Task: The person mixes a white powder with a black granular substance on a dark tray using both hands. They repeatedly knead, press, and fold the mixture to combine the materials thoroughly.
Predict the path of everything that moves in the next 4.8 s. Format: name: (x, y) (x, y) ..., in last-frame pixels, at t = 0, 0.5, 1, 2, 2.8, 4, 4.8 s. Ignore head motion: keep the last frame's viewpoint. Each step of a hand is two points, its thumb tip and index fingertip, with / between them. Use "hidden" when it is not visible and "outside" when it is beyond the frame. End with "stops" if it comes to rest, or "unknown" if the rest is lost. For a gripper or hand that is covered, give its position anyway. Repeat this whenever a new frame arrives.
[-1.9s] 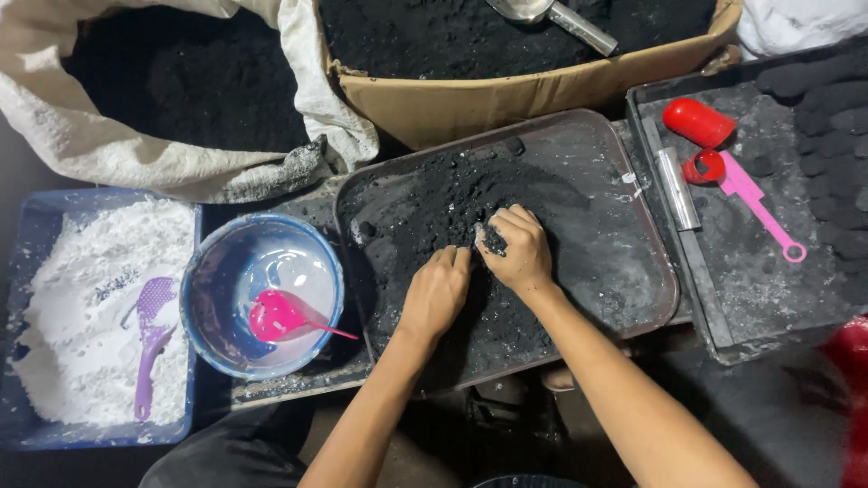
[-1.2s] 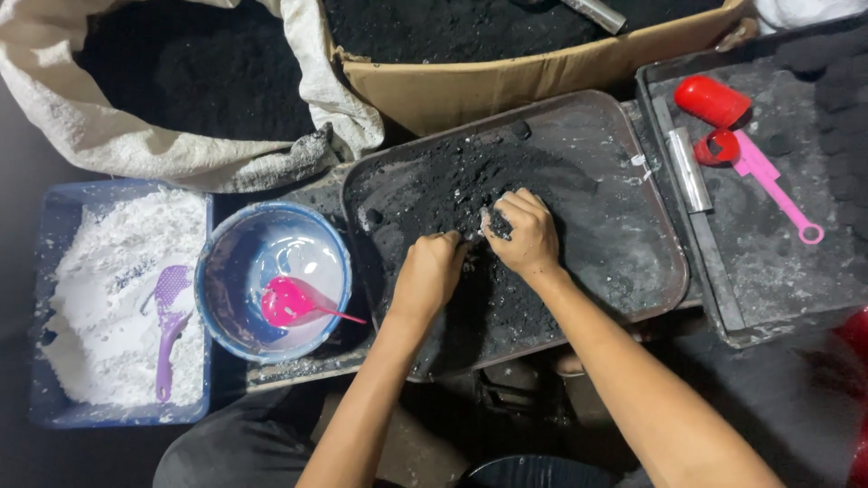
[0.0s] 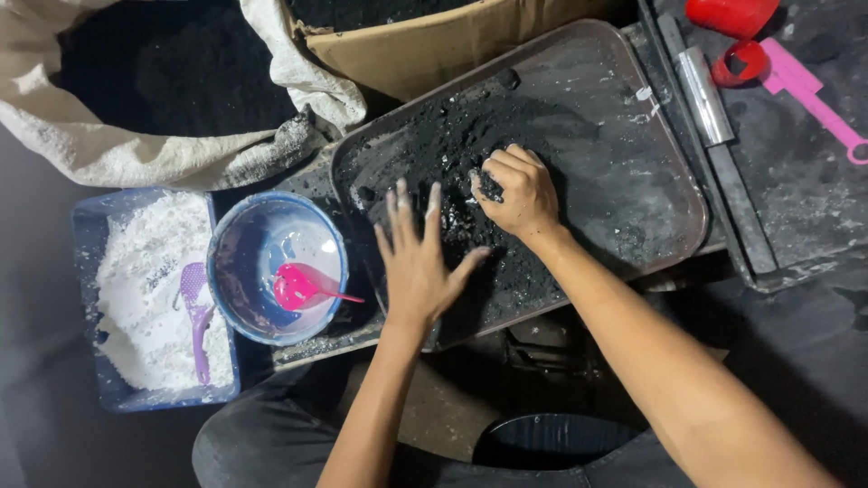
black granular mixture with white specks: (468, 194) (475, 195) (481, 190) stops
left hand: (492, 251)/(436, 183) (475, 223)/(480, 173) (482, 213)/(473, 190) (475, 210)/(473, 163) (464, 196)/(468, 147) (461, 186)/(439, 138) (473, 195)/(480, 184)
right hand: (474, 180)/(486, 178) (490, 169)/(493, 163) (499, 159)/(503, 150) (494, 159)/(503, 148) (485, 169)/(491, 160) (488, 164)/(495, 157) (490, 163)/(495, 159)

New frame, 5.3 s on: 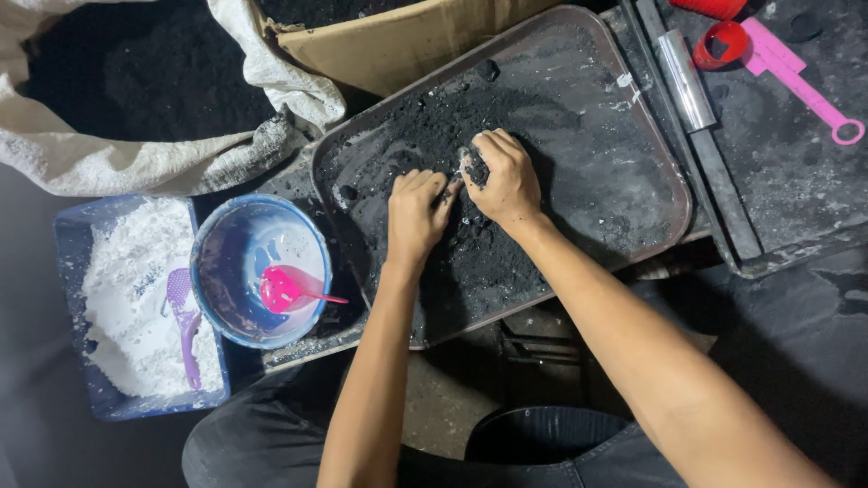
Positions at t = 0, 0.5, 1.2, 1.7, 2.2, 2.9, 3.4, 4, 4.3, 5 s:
black granular mixture with white specks: (458, 183) (453, 189) (439, 205) (444, 203) (441, 199) (447, 199) (441, 202) (449, 199) (444, 199) (454, 191)
left hand: (458, 185)/(445, 199) (475, 254)/(429, 205) (458, 260)/(411, 205) (460, 258)/(413, 205) (457, 257)/(412, 203) (445, 244)/(412, 202) stops
right hand: (467, 158)/(472, 151) (457, 162)/(467, 130) (441, 219)/(437, 185) (409, 180)/(434, 177) (422, 179)/(431, 162) (486, 197)/(478, 172) (457, 185)/(461, 147) (472, 212)/(466, 181) (468, 224)/(461, 198) (471, 208)/(466, 202)

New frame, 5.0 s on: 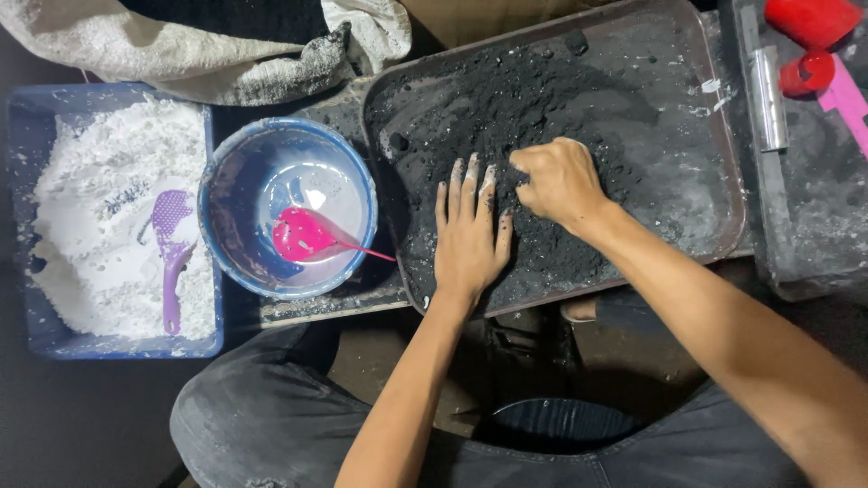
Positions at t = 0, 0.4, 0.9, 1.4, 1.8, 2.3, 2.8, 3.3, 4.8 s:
right hand: (526, 187)/(523, 180) (572, 180)/(562, 164) (568, 155)/(583, 178) (583, 169)/(580, 174) (575, 209)/(576, 175) (540, 179)/(536, 163) (520, 244)/(511, 171) (503, 183)/(520, 183) (492, 153)/(508, 133)

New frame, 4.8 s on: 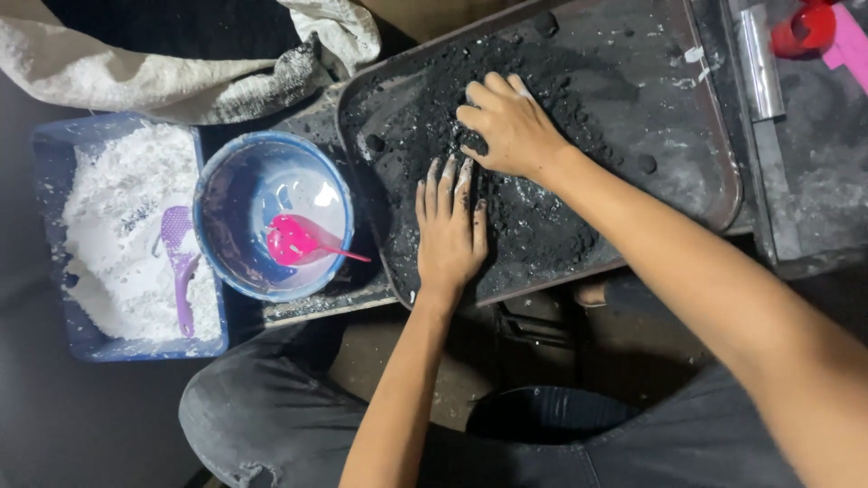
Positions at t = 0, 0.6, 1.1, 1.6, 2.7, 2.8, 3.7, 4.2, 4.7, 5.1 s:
right hand: (465, 147)/(477, 127) (518, 158)/(514, 138) (511, 174)/(527, 168) (504, 114)/(513, 130) (490, 95)/(470, 96) (487, 90)/(465, 93) (534, 102)/(552, 57) (628, 161)/(651, 108) (542, 173)/(539, 154) (518, 157)/(523, 160)

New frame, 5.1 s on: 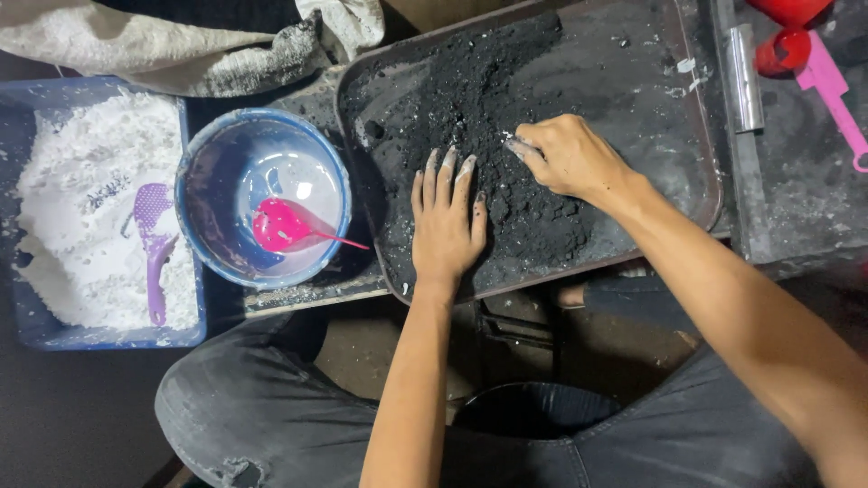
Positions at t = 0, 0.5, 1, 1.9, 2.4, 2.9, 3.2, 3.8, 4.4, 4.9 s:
right hand: (522, 152)/(526, 156) (527, 160)/(531, 159) (508, 160)/(503, 152) (498, 127)/(506, 123) (481, 136)/(495, 138) (509, 153)/(507, 149) (488, 146)/(506, 156) (379, 132)/(361, 120) (505, 147)/(513, 145) (525, 138)/(527, 118)

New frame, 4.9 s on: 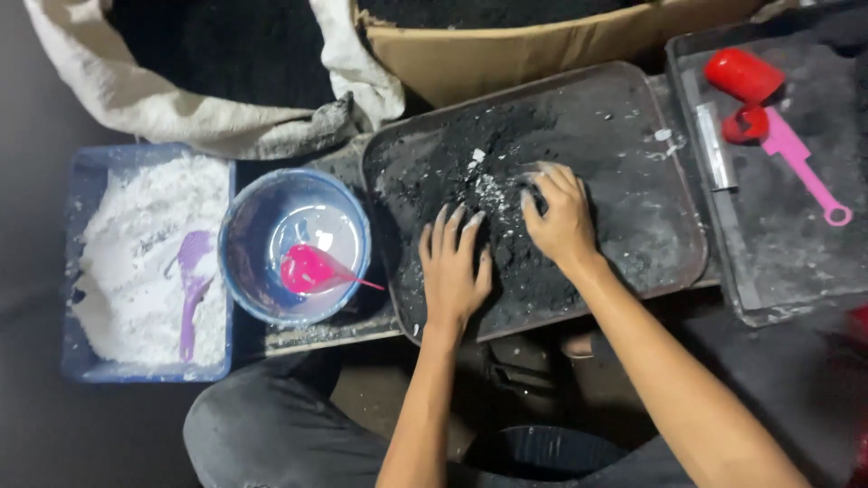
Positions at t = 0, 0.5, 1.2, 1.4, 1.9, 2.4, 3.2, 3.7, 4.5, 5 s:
black granular mixture with white specks: (488, 210) (492, 209) (491, 197) (493, 196) (490, 199) (497, 202) (529, 203) (541, 213) (544, 202) (543, 201)
left hand: (486, 252)/(482, 215) (502, 266)/(488, 224) (481, 181)/(463, 138) (478, 180)/(470, 147) (475, 192)/(471, 169) (484, 221)/(482, 172) (513, 201)/(512, 161) (525, 196)/(521, 180) (532, 220)/(530, 161) (551, 255)/(530, 202)
right hand: (523, 195)/(524, 178) (530, 193)/(531, 183) (500, 280)/(508, 194) (492, 255)/(492, 170) (489, 185)/(481, 184) (501, 217)/(497, 174) (579, 231)/(584, 190) (593, 225)/(595, 200) (603, 215)/(595, 194) (595, 216)/(590, 195)

